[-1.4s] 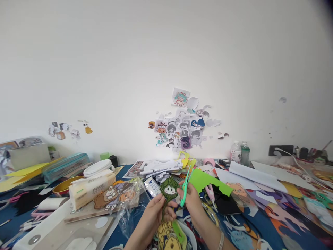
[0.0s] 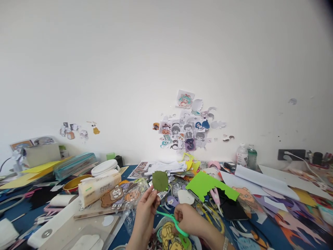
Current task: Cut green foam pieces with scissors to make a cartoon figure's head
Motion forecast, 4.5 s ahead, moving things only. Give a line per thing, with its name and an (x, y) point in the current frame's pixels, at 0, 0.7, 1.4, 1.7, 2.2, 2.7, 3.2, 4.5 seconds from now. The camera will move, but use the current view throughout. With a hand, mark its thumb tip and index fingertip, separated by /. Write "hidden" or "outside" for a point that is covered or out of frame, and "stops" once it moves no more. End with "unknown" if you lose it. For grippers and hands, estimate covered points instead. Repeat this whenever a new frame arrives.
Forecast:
green-haired foam cartoon head: (160, 181) (167, 186) (164, 185) (164, 189) (145, 188) (120, 180) stops
green scissors: (175, 223) (175, 221) (175, 214) (181, 210) (177, 219) (176, 224) (179, 207) (150, 200)
left hand: (158, 191)/(154, 183) (160, 191)/(158, 182) (164, 192)/(162, 200) (159, 189)/(160, 189) (142, 188)/(139, 185) (122, 178)/(121, 173) (176, 193)/(167, 183) (153, 184)/(154, 182)
right hand: (176, 235)/(177, 223) (180, 226)/(179, 219) (179, 220)/(167, 195) (180, 216)/(168, 196) (182, 224)/(167, 214) (182, 227)/(166, 220) (179, 208)/(173, 195) (186, 209)/(186, 197)

